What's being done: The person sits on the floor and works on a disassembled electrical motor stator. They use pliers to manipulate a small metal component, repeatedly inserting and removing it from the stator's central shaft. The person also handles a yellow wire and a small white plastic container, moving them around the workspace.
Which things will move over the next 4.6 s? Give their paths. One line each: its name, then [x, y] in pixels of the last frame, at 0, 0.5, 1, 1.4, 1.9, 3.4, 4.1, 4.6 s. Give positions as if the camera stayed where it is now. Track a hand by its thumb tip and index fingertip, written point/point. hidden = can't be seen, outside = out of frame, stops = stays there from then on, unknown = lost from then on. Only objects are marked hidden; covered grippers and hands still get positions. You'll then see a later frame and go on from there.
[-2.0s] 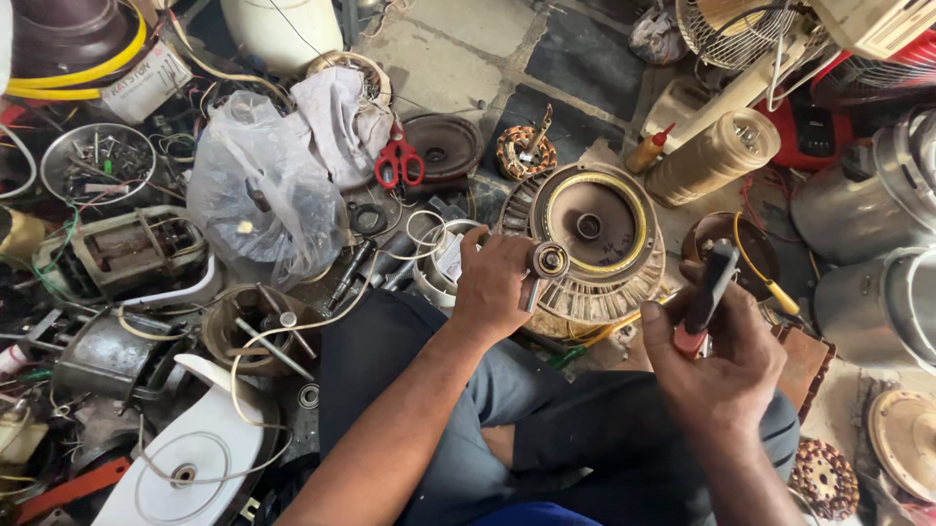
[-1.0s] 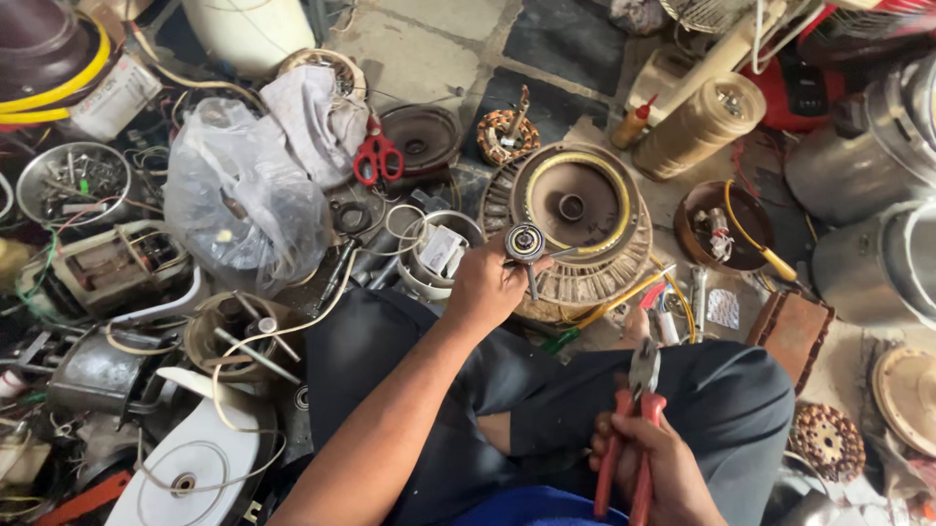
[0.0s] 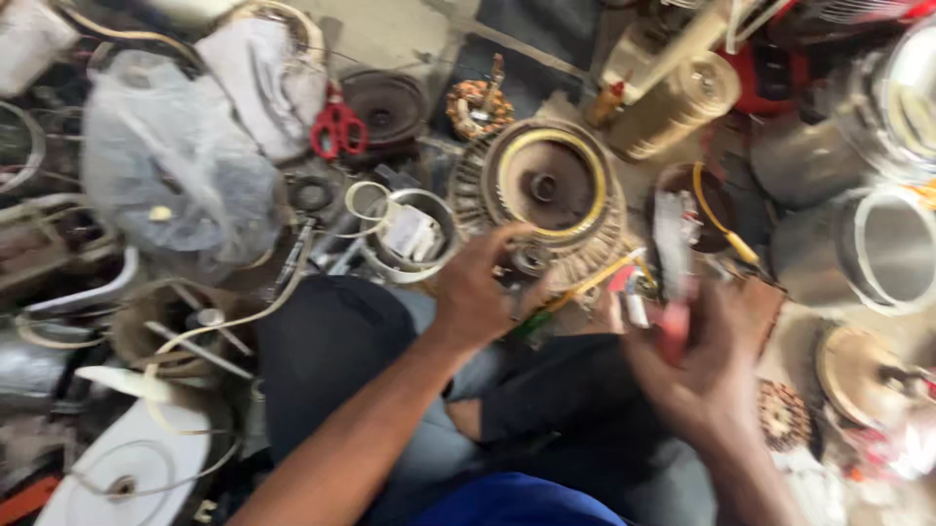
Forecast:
red-handled pliers: [674, 300] [729, 275] [733, 262] [725, 270] [668, 278] [556, 372] [537, 375] [661, 276]
metal bearing puller with T-handles: [525, 262] [550, 287] [562, 285] [557, 286] [559, 294] [435, 226] [439, 218] [560, 293]
left hand: [562, 279]/[537, 241] [576, 300]/[556, 270] [580, 303]/[561, 268] [577, 298]/[559, 267] [582, 306]/[566, 277] [406, 197]/[443, 188] [408, 184]/[432, 192] [571, 279]/[571, 270]
right hand: [638, 333]/[673, 306] [660, 314]/[684, 290] [666, 288]/[695, 264] [686, 298]/[705, 256] [683, 303]/[687, 258] [574, 433]/[567, 416] [557, 435]/[543, 411] [613, 325]/[621, 301]

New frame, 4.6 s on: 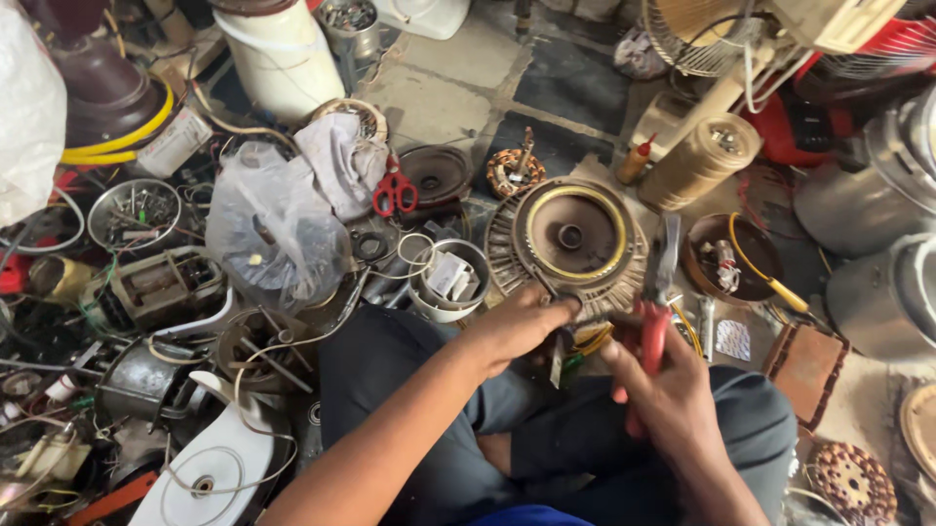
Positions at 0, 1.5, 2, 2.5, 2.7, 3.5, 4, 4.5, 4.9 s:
red-handled pliers: [655, 307] [697, 363] [657, 286] [734, 277] [710, 318] [528, 462] stops
metal bearing puller with T-handles: [563, 319] [573, 290] [586, 269] [614, 206] [512, 192] [478, 382] [513, 350] [530, 361] [543, 379]
left hand: [573, 305]/[575, 300] [605, 262]/[591, 259] [645, 245]/[612, 232] [653, 177]/[624, 174] [526, 156]/[512, 167] [495, 392]/[482, 367] [500, 368]/[490, 361] [506, 357]/[520, 362] [512, 344]/[519, 371]
right hand: [610, 351]/[620, 331] [689, 386]/[724, 343] [674, 302]/[688, 276] [708, 275]/[715, 267] [679, 334]/[692, 328] [515, 347]/[511, 325] [535, 372]/[534, 361] [559, 411]/[575, 366] [573, 409]/[567, 350]

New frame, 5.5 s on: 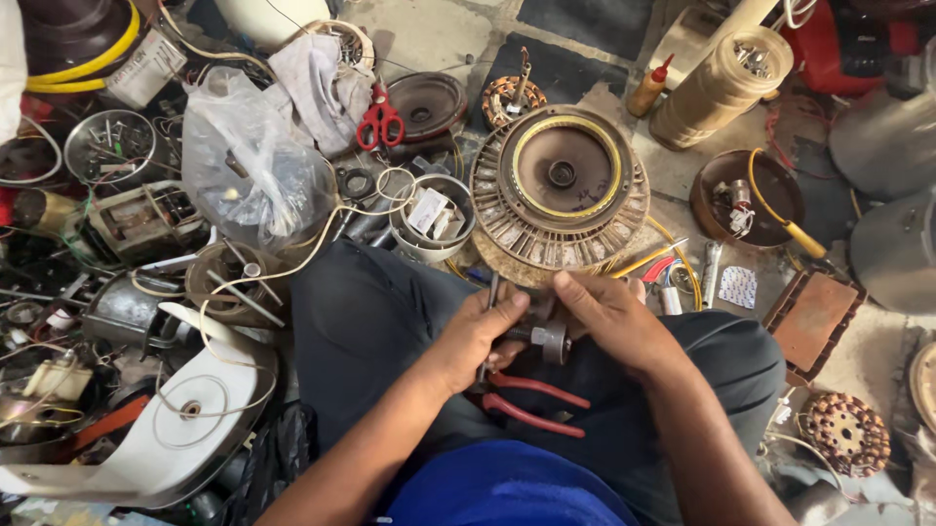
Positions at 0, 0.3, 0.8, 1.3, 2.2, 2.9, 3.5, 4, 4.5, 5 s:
metal bearing puller with T-handles: [538, 335] [525, 285] [556, 188] [564, 153] [554, 162] [574, 179] [556, 157] [568, 156] [560, 154] [563, 181]
left hand: [520, 292]/[520, 314] [497, 242]/[505, 277] [540, 142]/[544, 171] [547, 132]/[545, 158] [541, 125]/[531, 156] [559, 137]/[536, 162] [518, 113]/[527, 142] [526, 120]/[537, 142] [542, 125]/[530, 146] [571, 147]/[539, 163]
right hand: [556, 277]/[542, 299] [548, 301]/[548, 251] [597, 181]/[569, 201] [599, 128]/[605, 115] [571, 150]/[577, 108] [585, 145]/[566, 174] [556, 179]/[576, 138] [548, 172]/[581, 117] [571, 202]/[600, 146] [584, 138]/[597, 121]

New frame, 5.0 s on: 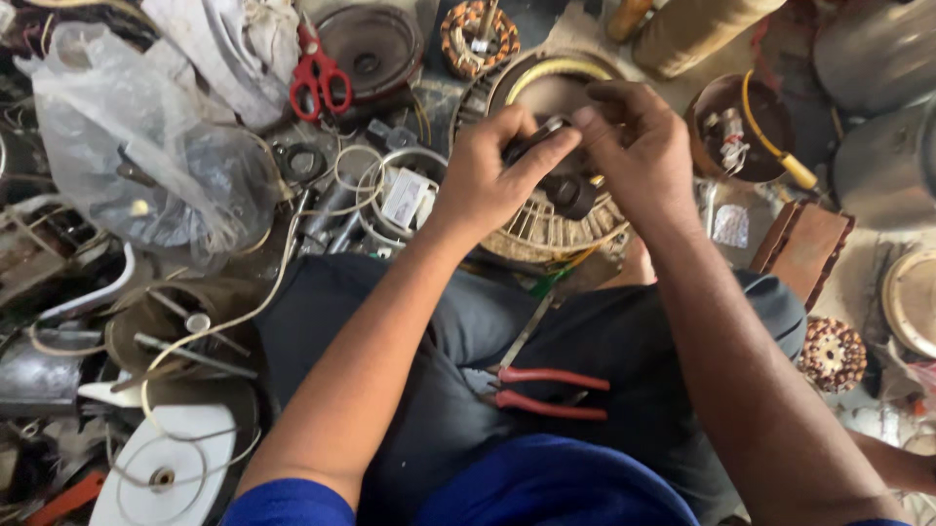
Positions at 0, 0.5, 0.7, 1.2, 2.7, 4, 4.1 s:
red-handled pliers: [524, 390] [520, 410] [520, 405] [770, 301] [838, 295] [705, 219] [708, 224]
metal bearing puller with T-handles: [559, 175] [537, 160] [570, 125] [586, 158] [597, 159] [632, 230] [641, 221]
left hand: [573, 140]/[529, 157] [575, 90]/[521, 93] [595, 124]/[573, 102] [644, 105]/[619, 65] [652, 103]/[616, 79] [663, 263]/[658, 228] [643, 230]/[630, 212]
right hand: [580, 117]/[592, 92] [542, 435]/[515, 373] [546, 421]/[516, 365] [675, 282]/[733, 262] [754, 272]/[807, 259] [663, 202]/[650, 200] [675, 203]/[652, 208]

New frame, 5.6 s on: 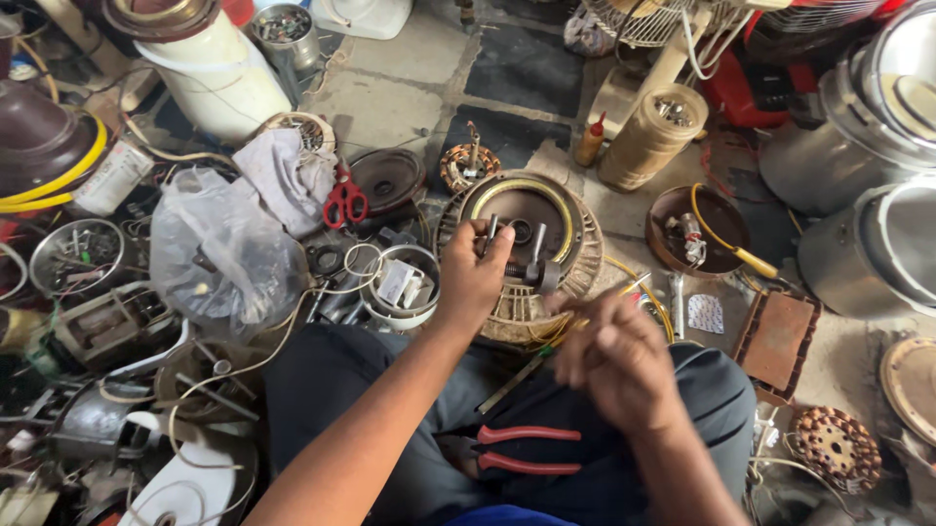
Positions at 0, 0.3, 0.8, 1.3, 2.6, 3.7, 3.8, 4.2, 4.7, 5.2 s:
metal bearing puller with T-handles: [531, 272] [540, 277] [542, 277] [549, 291] [562, 293] [521, 251] [514, 245] [522, 240] [560, 297] [566, 300]
left hand: [510, 231]/[503, 232] [519, 236]/[511, 233] [525, 234]/[513, 231] [537, 244]/[527, 241] [547, 239]/[539, 259] [498, 222]/[488, 240] [491, 213]/[482, 224] [496, 227]/[500, 244] [544, 250]/[538, 273] [545, 256]/[539, 281]
right hand: [595, 337]/[596, 331] [591, 308]/[600, 293] [613, 320]/[606, 315] [606, 295]/[575, 254] [550, 323]/[572, 260] [536, 381]/[538, 358] [518, 422]/[517, 388] [548, 385]/[548, 355] [585, 334]/[604, 288] [578, 333]/[597, 293]

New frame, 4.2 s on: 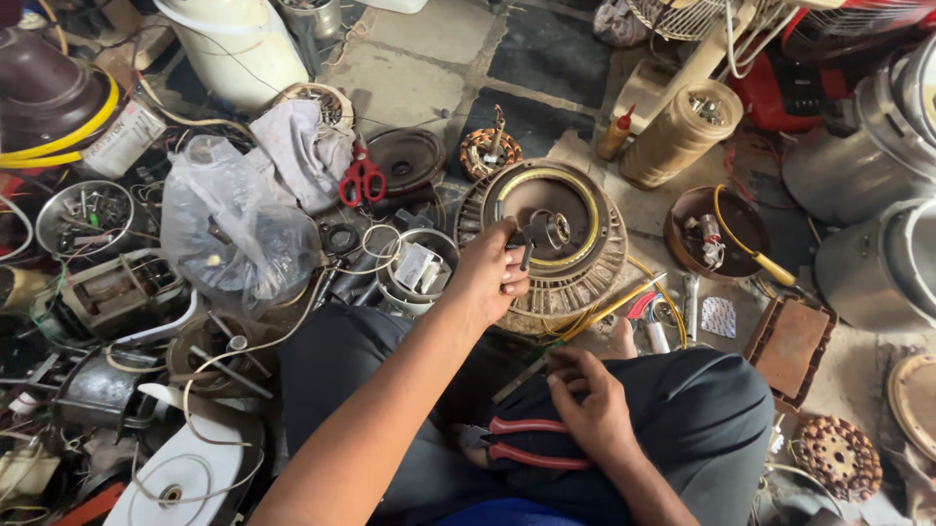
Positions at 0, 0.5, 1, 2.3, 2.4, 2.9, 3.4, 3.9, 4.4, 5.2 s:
metal bearing puller with T-handles: [538, 234] [577, 294] [582, 298] [563, 300] [563, 300] [570, 287] [561, 285] [545, 300] [552, 282] [564, 260]
left hand: [513, 219]/[515, 237] [564, 245]/[556, 268] [565, 252]/[556, 277] [533, 265]/[544, 291] [528, 263]/[538, 289] [553, 239]/[539, 262] [544, 230]/[543, 258] [521, 257]/[530, 287] [577, 232]/[547, 233] [614, 221]/[571, 211]
right hand: [554, 381]/[556, 352] [600, 333]/[621, 288] [592, 332]/[613, 292] [580, 320]/[591, 287] [581, 320]/[592, 282] [589, 313]/[598, 281] [570, 312]/[589, 281] [557, 322]/[571, 291] [557, 320]/[582, 288] [544, 301]/[565, 261]

